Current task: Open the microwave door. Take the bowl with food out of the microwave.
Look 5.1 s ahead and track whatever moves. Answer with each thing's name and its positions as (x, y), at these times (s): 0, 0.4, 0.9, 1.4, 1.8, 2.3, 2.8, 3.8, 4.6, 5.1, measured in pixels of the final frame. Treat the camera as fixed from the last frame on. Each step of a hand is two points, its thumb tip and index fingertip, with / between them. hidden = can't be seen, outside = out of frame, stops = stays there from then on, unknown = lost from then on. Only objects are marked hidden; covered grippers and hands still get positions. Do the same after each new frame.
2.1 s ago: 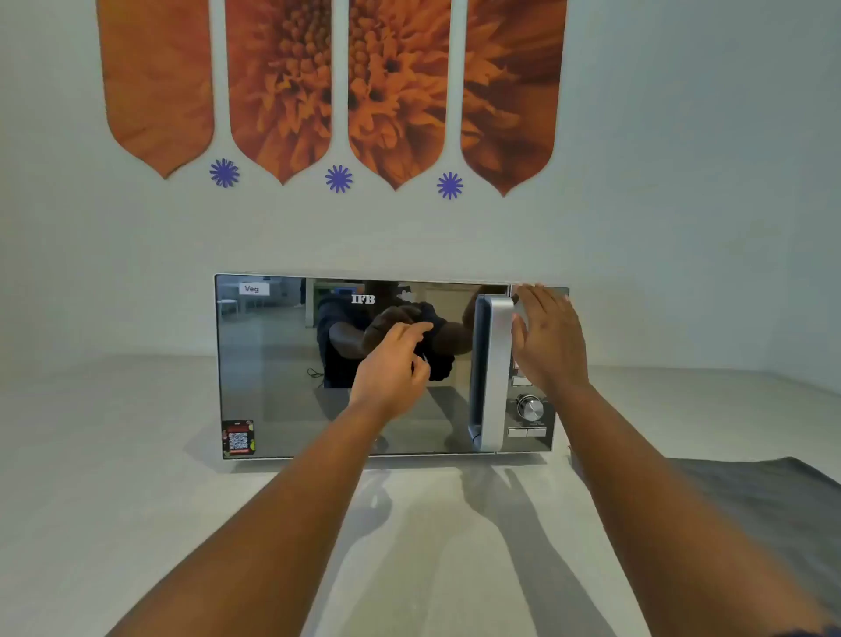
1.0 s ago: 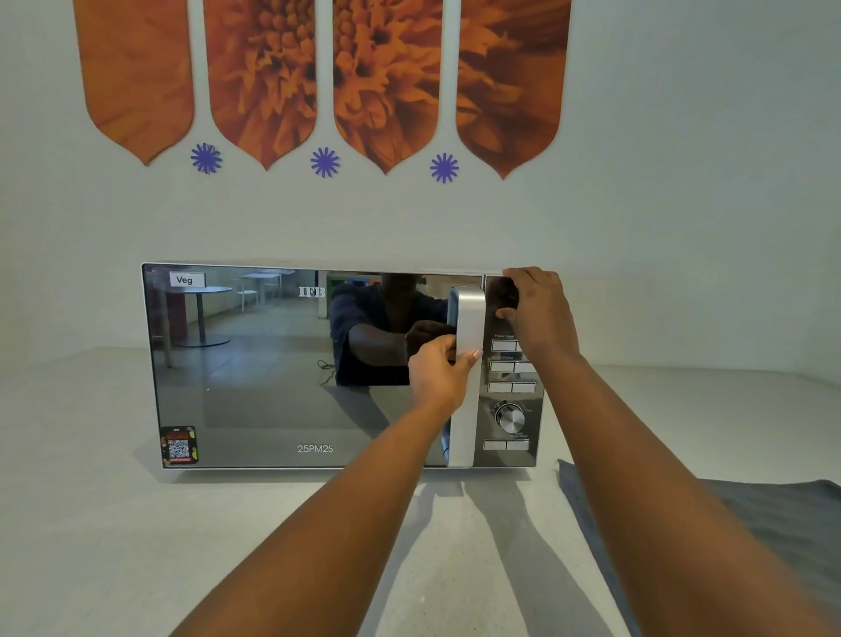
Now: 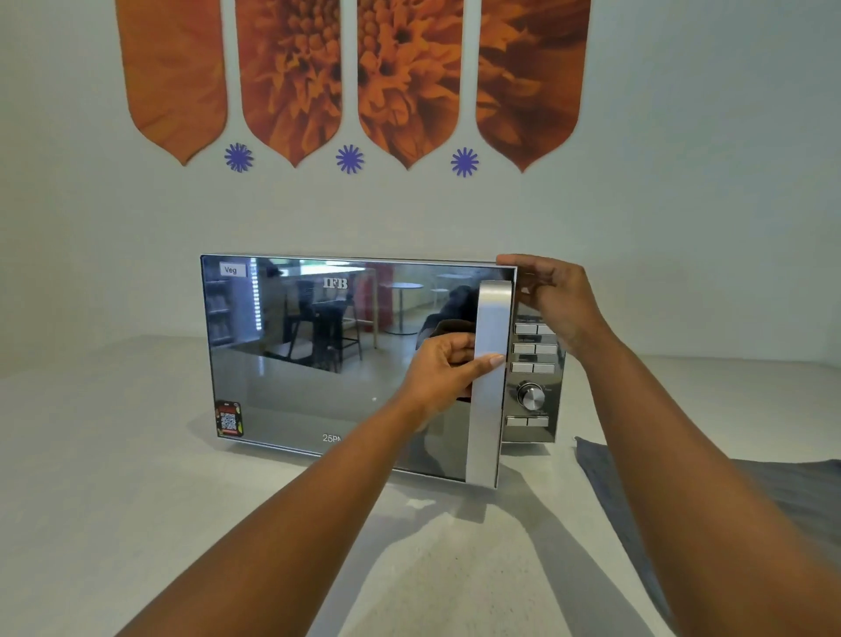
mirrored microwave door: (344, 361) (344, 378) (315, 407) (205, 432) (156, 418) (154, 425) (91, 413) stops
left hand: (496, 360)/(494, 345) (456, 387)/(472, 376) (230, 466)/(288, 445) outside outside outside outside (330, 360)/(328, 353) (335, 350)/(341, 350) (340, 331)/(349, 345)
right hand: (531, 292)/(499, 261) (522, 288)/(482, 257) (390, 282)/(318, 270) (13, 293)/outside outside outside (165, 332)/(126, 271) (382, 364)/(390, 347) (379, 348)/(374, 349) (376, 345)/(369, 340)

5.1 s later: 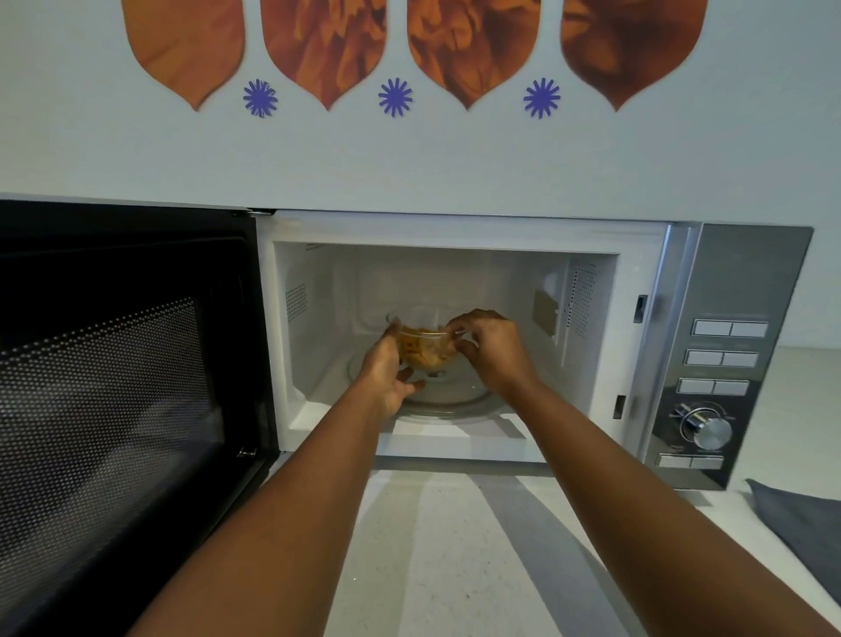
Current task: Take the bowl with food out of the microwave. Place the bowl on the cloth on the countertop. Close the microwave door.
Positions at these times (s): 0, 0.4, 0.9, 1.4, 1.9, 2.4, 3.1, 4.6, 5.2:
mirrored microwave door: (118, 401) (118, 401) (118, 401) (118, 401) (118, 401) (118, 401) (118, 401) (118, 401) (137, 418)
glass bowl with orange food: (426, 343) (429, 345) (493, 363) (660, 367) outside outside outside outside outside
left hand: (403, 320)/(411, 337) (394, 322)/(412, 330) (445, 345)/(463, 339) (579, 335)/(579, 328) outside outside outside (96, 132)/(11, 43) unknown
right hand: (454, 341)/(444, 333) (468, 308)/(468, 292) (550, 327)/(526, 339) (760, 314)/(705, 325) outside outside outside (611, 268)/(557, 213) unknown

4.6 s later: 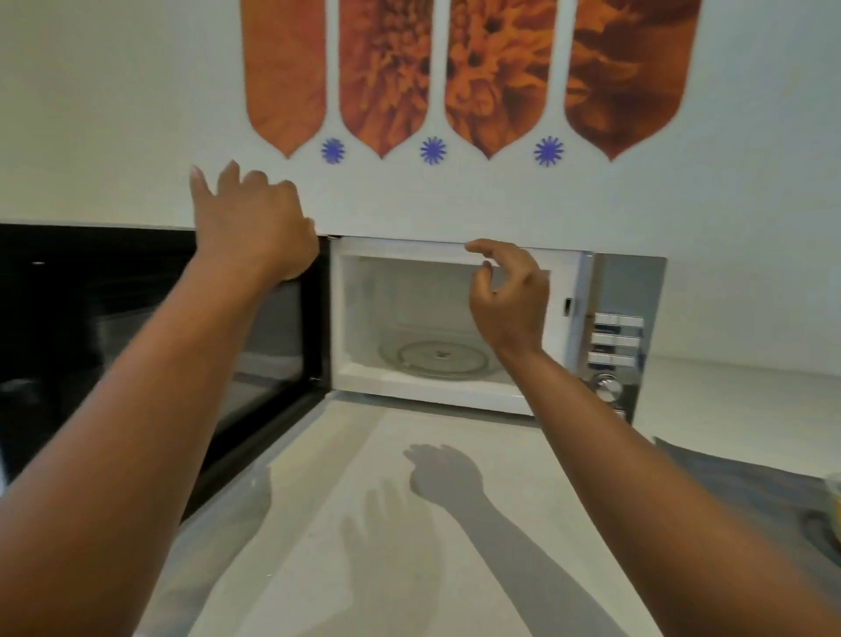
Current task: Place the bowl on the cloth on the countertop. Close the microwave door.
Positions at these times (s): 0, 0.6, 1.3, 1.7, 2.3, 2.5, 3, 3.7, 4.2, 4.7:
mirrored microwave door: (217, 361) (198, 381) (204, 380) (336, 392) (415, 358) (428, 350) (431, 335) (433, 328) stops
left hand: (302, 216)/(274, 185) (117, 213)/(95, 210) (160, 208)/(171, 221) (337, 202)/(342, 226) (472, 243)/(479, 237) (491, 252)/(500, 239) (519, 283)/(517, 233) (506, 280)/(518, 232) stops
right hand: (489, 269)/(468, 245) (195, 261)/(172, 220) (253, 247)/(207, 226) (391, 236)/(342, 238) (523, 256)/(506, 246) (546, 249)/(536, 243) (568, 245)/(561, 241) (566, 249)/(560, 244) (562, 246)/(567, 266) (560, 246)/(565, 242)

